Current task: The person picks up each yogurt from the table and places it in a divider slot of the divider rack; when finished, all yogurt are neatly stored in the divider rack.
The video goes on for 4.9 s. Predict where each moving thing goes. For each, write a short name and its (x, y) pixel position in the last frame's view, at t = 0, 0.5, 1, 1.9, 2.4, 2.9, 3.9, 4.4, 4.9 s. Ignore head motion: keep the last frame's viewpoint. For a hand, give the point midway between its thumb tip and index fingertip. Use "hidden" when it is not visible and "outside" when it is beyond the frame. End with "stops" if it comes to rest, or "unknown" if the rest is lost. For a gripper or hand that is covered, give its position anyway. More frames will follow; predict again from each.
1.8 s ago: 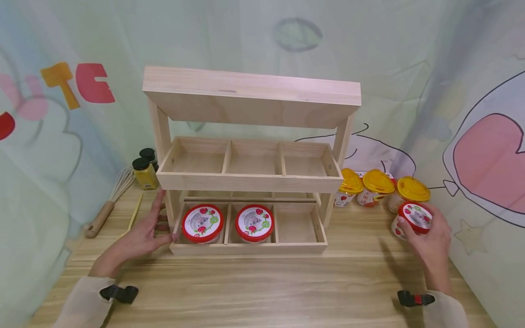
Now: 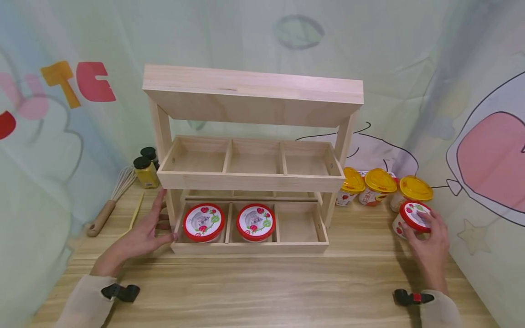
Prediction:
red-lidded yogurt cup: (413, 220) (414, 221) (414, 221) (408, 215) (397, 212) (387, 212) (356, 217) (341, 217) (323, 219)
right hand: (401, 218) (403, 218) (403, 218) (396, 213) (384, 212) (373, 214) (345, 222) (330, 223) (312, 225)

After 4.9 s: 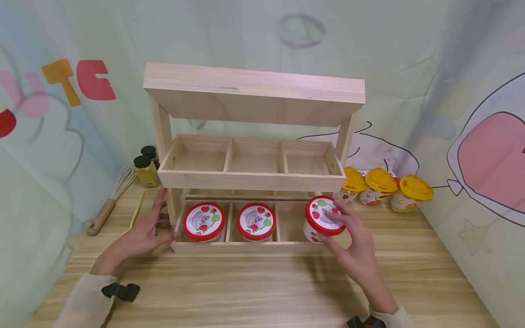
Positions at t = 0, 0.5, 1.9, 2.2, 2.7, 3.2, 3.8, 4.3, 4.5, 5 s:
red-lidded yogurt cup: (324, 219) (314, 219) (303, 223) stops
right hand: (313, 225) (302, 224) (291, 230) (299, 229) (312, 225) (326, 213) (335, 203) (334, 195) (334, 192) (333, 188)

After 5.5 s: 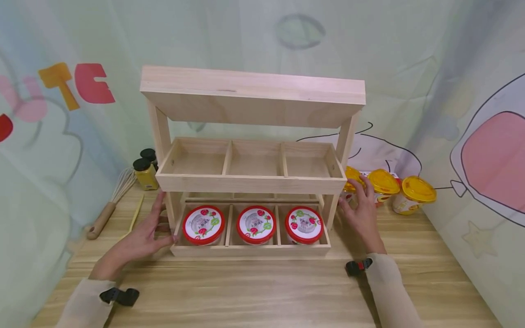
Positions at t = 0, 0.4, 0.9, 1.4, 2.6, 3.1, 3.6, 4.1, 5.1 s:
yellow-lidded avocado yogurt cup: (350, 185) (350, 184) (353, 180) (357, 173) (377, 159) (383, 152) (381, 150) (368, 147) (315, 144)
right hand: (333, 189) (334, 188) (339, 184) (346, 176) (373, 164) (379, 158) (378, 156) (366, 154) (317, 148)

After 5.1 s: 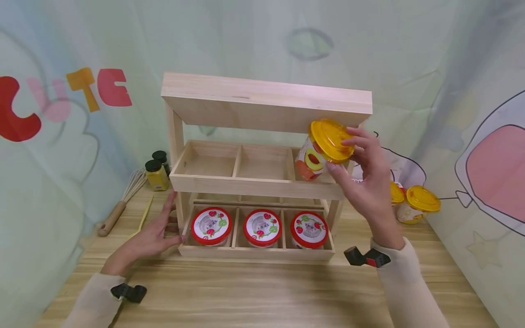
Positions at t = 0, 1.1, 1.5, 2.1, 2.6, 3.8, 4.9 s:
yellow-lidded avocado yogurt cup: (324, 149) (277, 145) (261, 146) (239, 144) (225, 142) (208, 151) (209, 151)
right hand: (325, 154) (277, 148) (260, 149) (238, 149) (223, 146) (203, 157) (226, 156)

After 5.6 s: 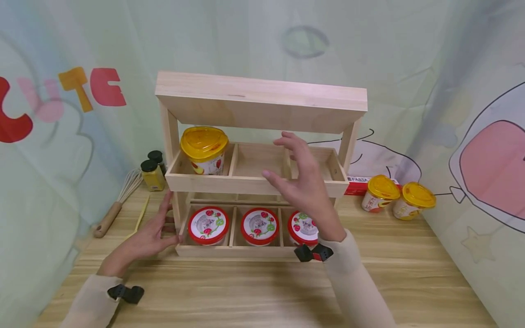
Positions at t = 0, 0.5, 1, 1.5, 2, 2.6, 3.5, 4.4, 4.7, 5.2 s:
right hand: (260, 158) (287, 156) (308, 157) (328, 156) (343, 159) (359, 168) (365, 179) (361, 184) stops

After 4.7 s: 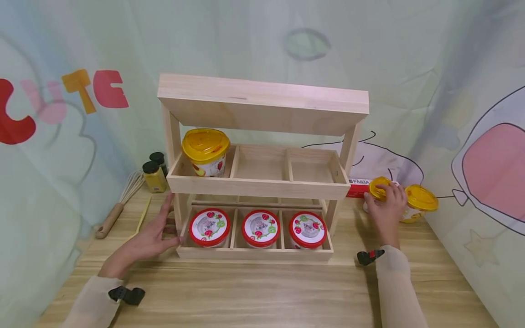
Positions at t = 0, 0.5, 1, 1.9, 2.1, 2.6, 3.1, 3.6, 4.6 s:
yellow-lidded yogurt cup: (380, 194) (379, 194) (381, 194) (385, 181) (386, 177) (387, 171) (388, 165) (389, 161) hidden
right hand: (361, 190) (361, 189) (364, 188) (372, 174) (373, 171) (375, 165) (376, 159) (377, 155) (348, 153)

